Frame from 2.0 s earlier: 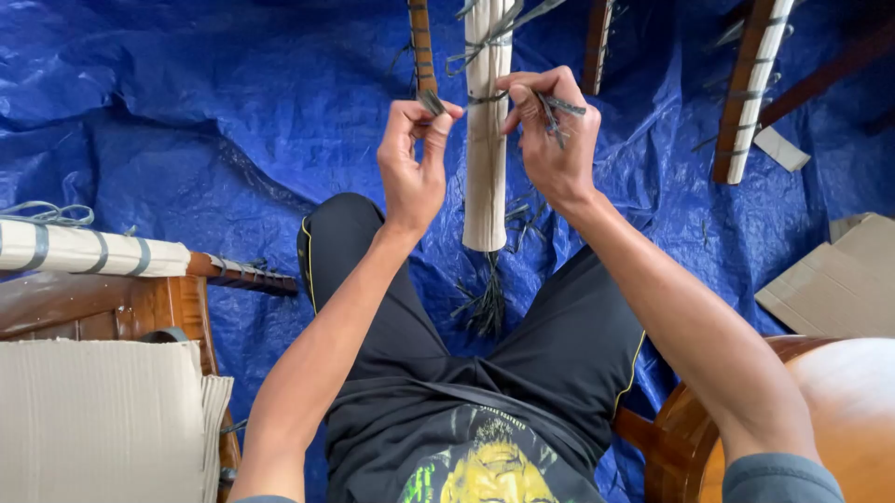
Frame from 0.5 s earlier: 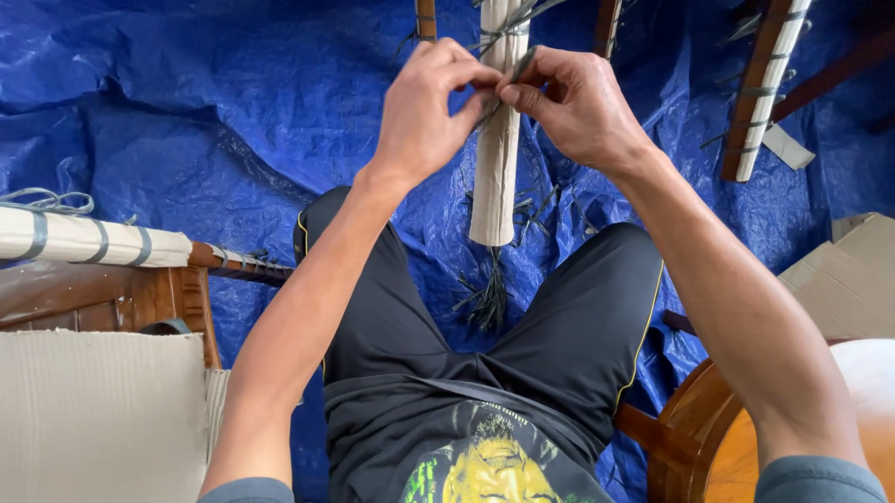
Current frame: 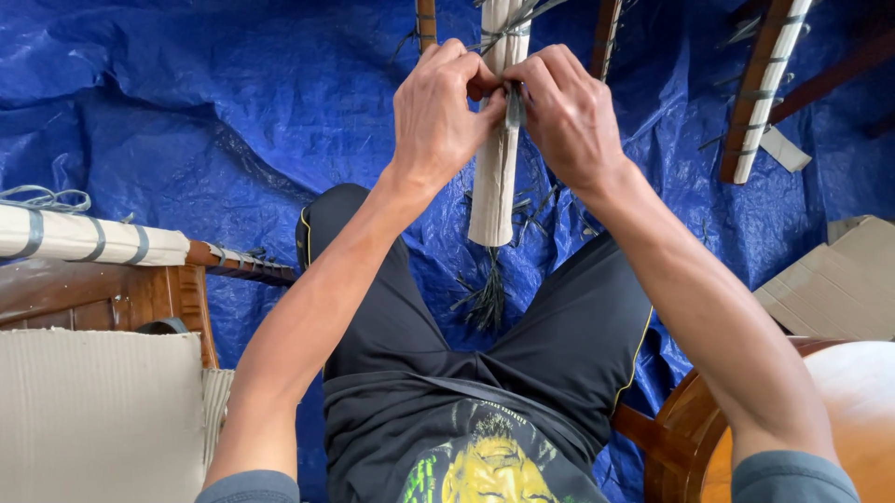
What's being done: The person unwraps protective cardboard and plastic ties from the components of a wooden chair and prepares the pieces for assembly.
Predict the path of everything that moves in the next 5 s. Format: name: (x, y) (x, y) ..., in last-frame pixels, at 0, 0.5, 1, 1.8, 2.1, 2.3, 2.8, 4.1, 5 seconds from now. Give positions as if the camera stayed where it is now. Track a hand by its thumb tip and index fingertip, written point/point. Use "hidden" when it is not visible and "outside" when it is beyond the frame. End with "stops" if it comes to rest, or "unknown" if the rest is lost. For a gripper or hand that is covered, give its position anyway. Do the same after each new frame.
bundle of gray plastic strips: (488, 296) (488, 296) (488, 296) (488, 296) (488, 296) (488, 296) (494, 247) (606, 193) (585, 212)
left hand: (500, 92)/(483, 95) (492, 74)/(500, 63) (499, 86)/(488, 78) (482, 77)/(473, 78) (477, 85)/(475, 75) (422, 115)/(414, 98) (518, 277)/(510, 262) (574, 249)/(584, 249) (552, 258)/(559, 260)
right hand: (524, 93)/(515, 76) (517, 90)/(512, 78) (519, 96)/(512, 71) (519, 99)/(531, 93) (546, 94)/(554, 85) (606, 122)/(628, 80) (602, 207)/(609, 196) (654, 144)/(637, 160) (685, 126)/(685, 139)

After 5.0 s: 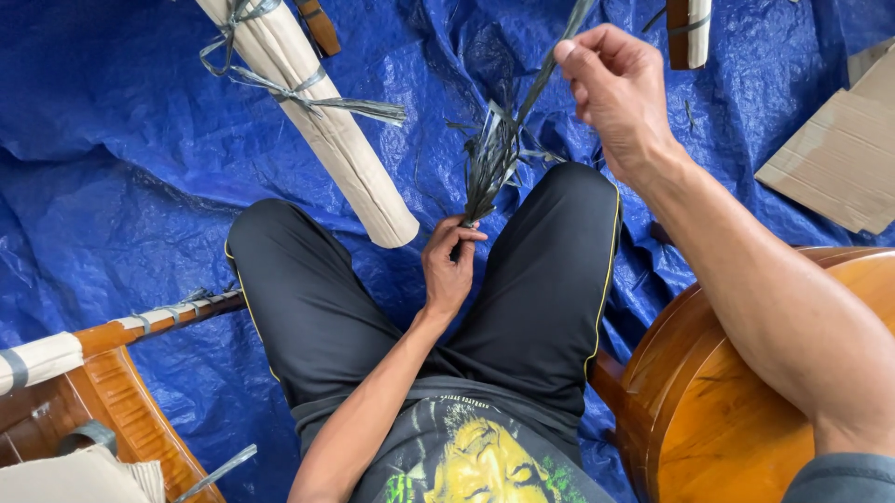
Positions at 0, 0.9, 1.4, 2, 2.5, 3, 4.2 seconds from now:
gray plastic tie strip: (544, 75) (551, 87) (545, 83) (526, 113) (429, 119) (304, 125) (288, 170)
bundle of gray plastic strips: (484, 182) (417, 278) stops
left hand: (472, 234)/(480, 236) (528, 153)/(511, 123) (528, 152)/(526, 151) (488, 201)/(490, 205) (345, 172)/(375, 167) (290, 123)/(305, 121) (312, 207)/(295, 199)
right hand: (560, 49)/(566, 65) (566, 36)/(577, 37) (563, 32)/(567, 35) (528, 72)/(530, 85) (448, 131)/(445, 132) (385, 126)/(379, 124) (318, 165)/(306, 152)

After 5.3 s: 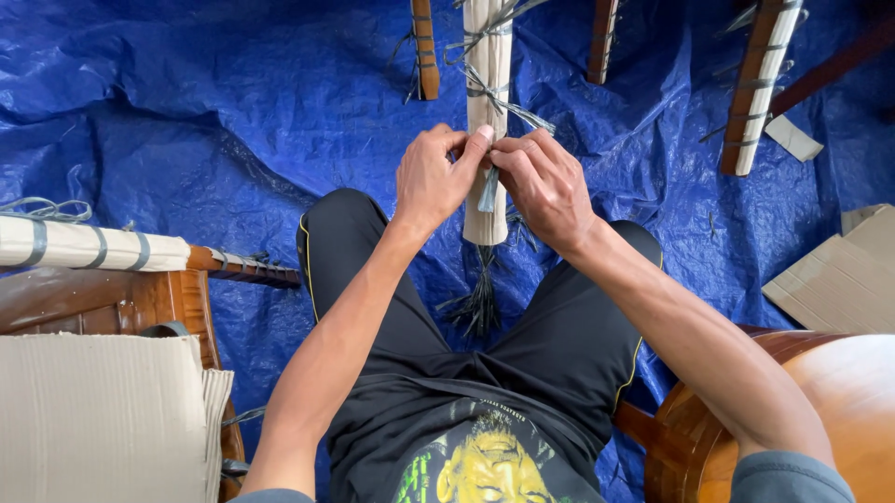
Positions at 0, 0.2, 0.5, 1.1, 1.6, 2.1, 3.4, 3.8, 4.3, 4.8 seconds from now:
gray plastic tie strip: (491, 165) (491, 161) (486, 149) (486, 131) (490, 132) (480, 136) (492, 131) (491, 124) (489, 128) (485, 131)
left hand: (490, 133)/(483, 159) (482, 139)/(489, 142) (451, 146)/(454, 146) (428, 108)/(431, 113) (434, 108)/(438, 113) (446, 159)/(446, 152) (480, 140)/(479, 128) (479, 143)/(475, 132) (479, 154)/(465, 134) (484, 154)/(477, 148)
right hand: (494, 165)/(497, 156) (499, 163)/(497, 154) (506, 155)/(517, 154) (531, 143)/(539, 149) (515, 141)/(515, 139) (493, 133)/(500, 129) (494, 131)/(504, 126) (491, 152)/(489, 128) (495, 139)/(502, 140) (486, 137)/(497, 138)

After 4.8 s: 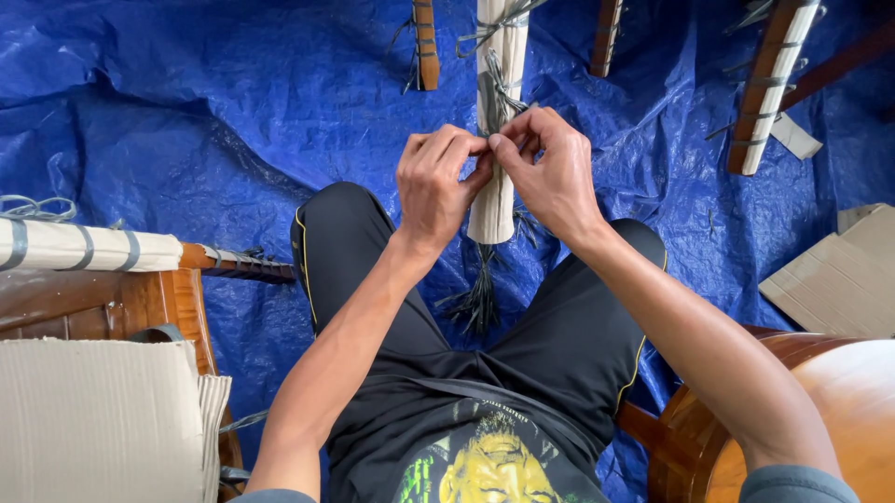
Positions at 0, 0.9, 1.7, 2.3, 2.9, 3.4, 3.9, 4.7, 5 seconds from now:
gray plastic tie strip: (492, 130) (513, 129) (514, 134) (507, 134) stops
gray plastic tie strip: hidden hidden hidden hidden hidden hidden (629, 145) (636, 165) (651, 157)
bundle of gray plastic strips: (480, 289) (480, 289) (480, 289) (488, 246) (543, 196) (581, 186) (588, 186) (549, 217) (537, 221)
left hand: (491, 155)/(485, 150) (501, 156)/(493, 138) (475, 156)/(467, 147) (501, 279)/(491, 265) (535, 216)/(528, 203) (566, 219)/(568, 207) (567, 225)/(569, 217) (529, 240)/(531, 233) (516, 242)/(517, 234)
right hand: (494, 138)/(506, 139) (529, 124)/(531, 129) (555, 134)/(563, 135) (586, 216)/(591, 210) (609, 193)/(603, 198) (620, 170)/(624, 198) (624, 163)/(618, 179) (670, 133)/(666, 148) (686, 124)/(680, 140)

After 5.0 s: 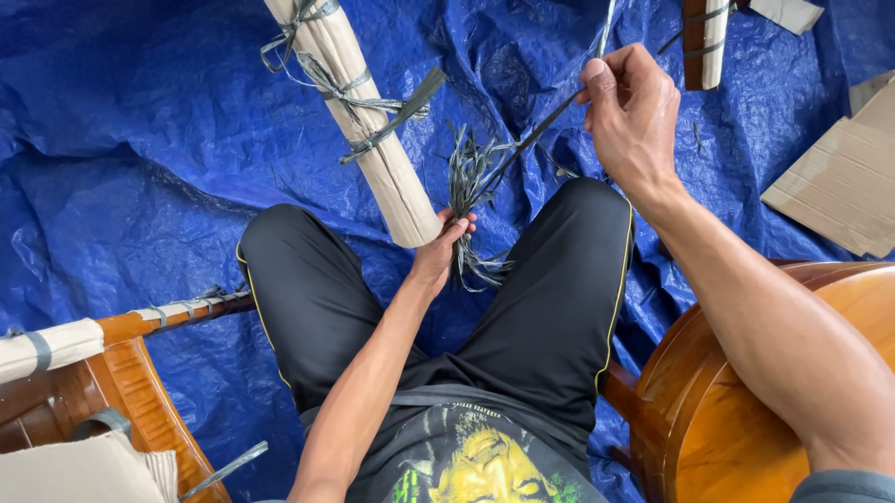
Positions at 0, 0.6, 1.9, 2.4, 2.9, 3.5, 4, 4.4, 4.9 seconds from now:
gray plastic tie strip: (564, 108) (595, 66) (427, 147) (351, 176) (384, 223) (382, 222) (387, 209) (393, 212) (398, 205)
bundle of gray plastic strips: (464, 204) (431, 202) (251, 208) stops
left hand: (466, 220)/(468, 210) (404, 193)/(414, 185) (328, 147)/(346, 132) (296, 197)/(308, 178) (370, 243)/(366, 224) (402, 231)/(387, 232) (364, 203)/(374, 197) (382, 196)/(371, 210) (381, 192)/(393, 188)
right hand: (592, 59)/(594, 79) (614, 43)/(613, 66) (439, 144)/(435, 139) (439, 177)/(421, 164) (395, 205)/(380, 194) (397, 222)/(371, 197) (409, 209)/(386, 204) (409, 209)/(400, 197) (405, 209)/(395, 206)

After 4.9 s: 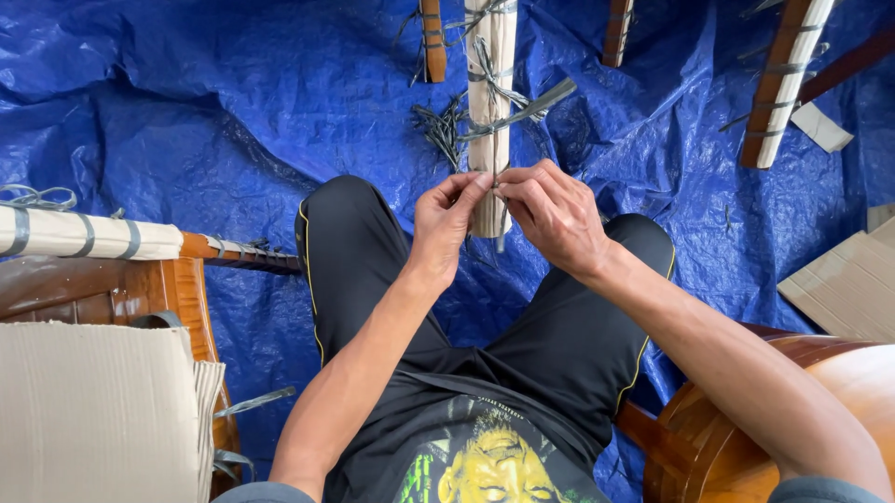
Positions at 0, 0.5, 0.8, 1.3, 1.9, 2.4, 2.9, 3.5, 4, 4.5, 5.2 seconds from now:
gray plastic tie strip: (498, 193) (491, 173) (491, 169) (480, 172) (490, 169) (485, 176) (499, 166) (501, 175) (498, 167) (497, 170) (458, 191)
left hand: (481, 179)/(489, 180) (441, 163)/(444, 165) (435, 153)/(437, 157) (439, 179)/(442, 180) (494, 176)/(489, 158) (473, 175)/(474, 162) (493, 177)/(493, 166) (494, 168)/(490, 170) (479, 165)/(483, 165) (471, 167)/(474, 167) (455, 184)/(458, 182)
right hand: (507, 196)/(506, 188) (521, 179)/(531, 176) (528, 173)/(537, 173) (502, 162)/(509, 163) (500, 171)/(503, 168) (499, 165)/(498, 167) (501, 180)/(512, 168) (503, 179)/(517, 177) (517, 172)/(523, 171) (523, 175)/(533, 167) (603, 210)/(617, 198)

